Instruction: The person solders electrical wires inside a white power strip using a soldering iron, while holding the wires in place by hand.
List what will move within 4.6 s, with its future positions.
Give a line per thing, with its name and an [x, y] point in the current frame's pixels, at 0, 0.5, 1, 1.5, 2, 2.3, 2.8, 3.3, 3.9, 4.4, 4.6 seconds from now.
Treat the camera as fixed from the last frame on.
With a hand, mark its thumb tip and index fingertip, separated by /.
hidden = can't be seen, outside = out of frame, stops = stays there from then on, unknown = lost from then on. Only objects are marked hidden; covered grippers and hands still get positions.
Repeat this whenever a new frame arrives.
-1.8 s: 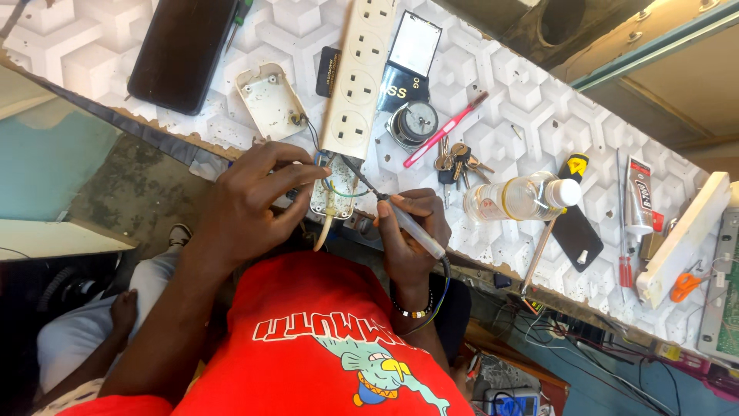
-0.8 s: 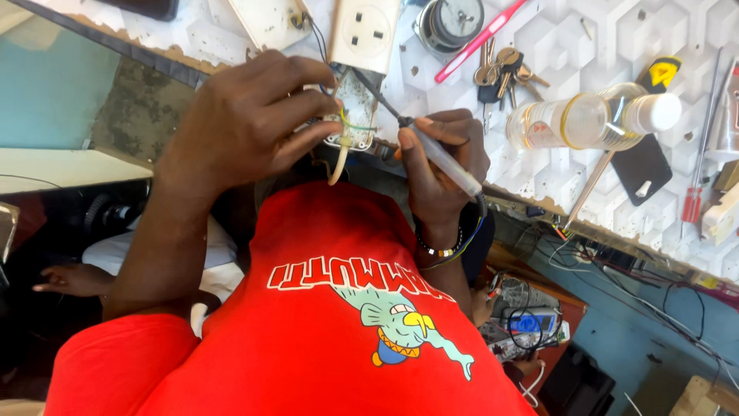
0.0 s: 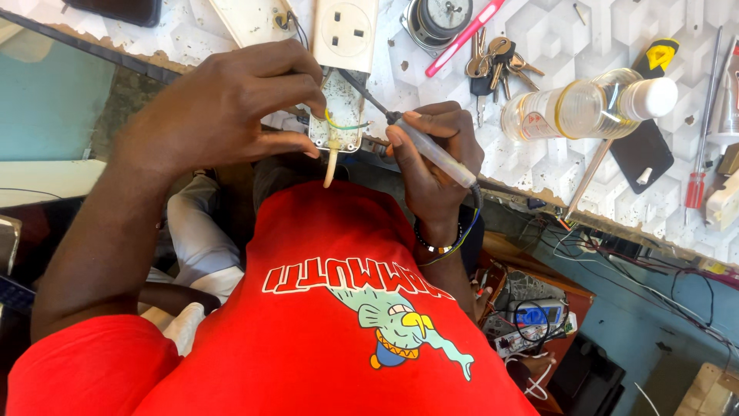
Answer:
soldering iron with translucent handle: [416, 138] [416, 134] [429, 148] [461, 142] [390, 53] [384, 46] [388, 52] [387, 59] [386, 63] [420, 75] [468, 129]
white power strip: [344, 44] [344, 44] [344, 44] [344, 44] [319, 36] [311, 34] [317, 40] [341, 46] [355, 46] [354, 49] [347, 54]
left hand: [311, 156]/[315, 109] [318, 154]/[317, 112] [311, 139]/[314, 106] [302, 108]/[311, 98] [320, 110]/[318, 89] [318, 103]/[310, 92] [319, 93]/[307, 90] [316, 132]/[324, 110] [324, 128]/[316, 113] [330, 132]/[324, 118] [328, 125]/[317, 114]
right hand: [394, 127]/[411, 123] [393, 125]/[414, 118] [416, 137]/[437, 132] [451, 171]/[477, 127] [350, 74]/[357, 42] [351, 64]/[354, 35] [363, 75]/[363, 49] [366, 89]/[367, 59] [372, 94]/[369, 66] [384, 97]/[394, 65] [462, 158]/[468, 99]

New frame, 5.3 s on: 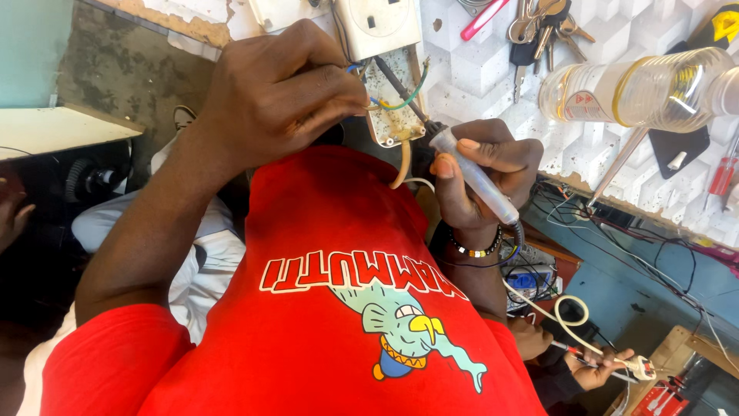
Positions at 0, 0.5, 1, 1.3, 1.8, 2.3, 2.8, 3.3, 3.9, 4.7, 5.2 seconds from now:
soldering iron with translucent handle: [448, 147] [437, 148] [421, 145] [422, 144] [420, 150] [548, 167] [425, 49] [497, 118] [470, 134] [443, 135] [477, 111]
white power strip: [381, 35] [379, 34] [373, 32] [369, 28] [371, 35] [381, 43] [366, 39] [378, 43] [379, 38] [379, 41] [381, 52]
left hand: [366, 113]/[353, 93] [352, 111]/[359, 96] [346, 108]/[357, 100] [340, 105]/[352, 97] [355, 122]/[345, 101] [362, 130]/[349, 104] [359, 126]/[339, 102] [363, 110]/[360, 97] [371, 93]/[370, 90] [360, 97]/[365, 93] [358, 101]/[360, 100]
right hand: [444, 158]/[481, 143] [424, 144]/[465, 146] [406, 139]/[449, 158] [410, 138]/[458, 151] [404, 141]/[447, 154] [510, 190]/[541, 161] [387, 62]/[397, 31] [468, 127]/[507, 99] [469, 148]/[507, 130] [430, 143]/[474, 137] [470, 114]/[522, 95]

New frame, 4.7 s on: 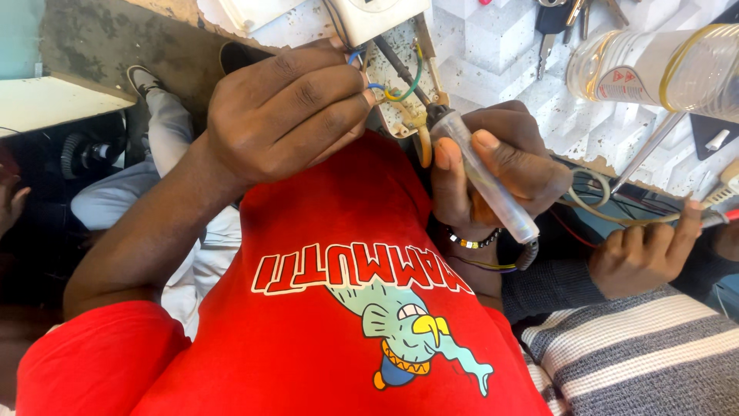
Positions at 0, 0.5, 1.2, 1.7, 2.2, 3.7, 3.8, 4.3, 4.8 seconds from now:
soldering iron with translucent handle: [457, 136] [497, 102] [477, 158] [455, 150] [506, 178] [490, 57] [491, 53] [490, 46] [490, 48]
white power strip: [381, 21] [384, 33] [397, 35] [397, 35] [403, 31] [415, 40] [414, 38] [408, 33] [394, 23]
left hand: [359, 89]/[364, 87] [356, 93]/[358, 95] [360, 102]/[351, 104] [359, 100]/[348, 101] [368, 96]/[347, 103] [384, 135]/[393, 136] [374, 136]/[385, 140] [362, 153]/[380, 145] [334, 127]/[355, 110]
right hand: [441, 145]/[495, 141] [489, 107]/[553, 83] [470, 176]/[518, 160] [441, 162]/[495, 156] [495, 190]/[547, 174] [430, 63]/[478, 42] [432, 62]/[482, 42] [423, 61]/[483, 36] [428, 55]/[481, 40]

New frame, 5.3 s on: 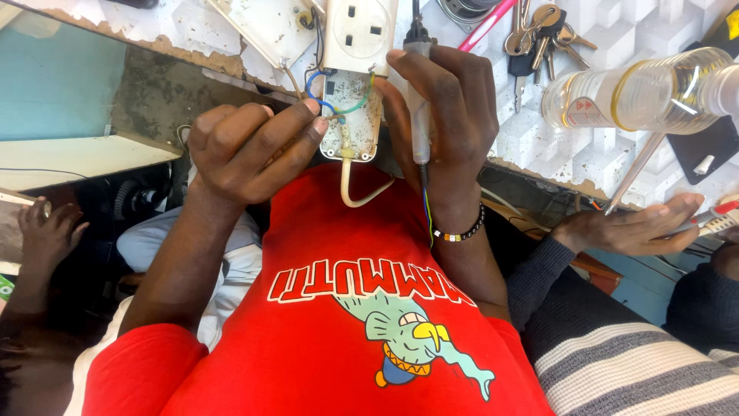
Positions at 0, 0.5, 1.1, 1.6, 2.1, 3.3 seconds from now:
soldering iron with translucent handle: [418, 64] [393, 58] [401, 59] [400, 58] [397, 60] [393, 64]
left hand: [317, 131]/[316, 118] [305, 133]/[324, 120] [316, 103]/[290, 64] [195, 23]/[172, 10] [183, 25]/outside [308, 85]/[302, 66]
right hand: [378, 79]/[402, 53] [361, 70]/[378, 46] [374, 69]/[391, 44] [372, 66]/[387, 44] [370, 66]/[384, 43] [371, 59]/[381, 36]

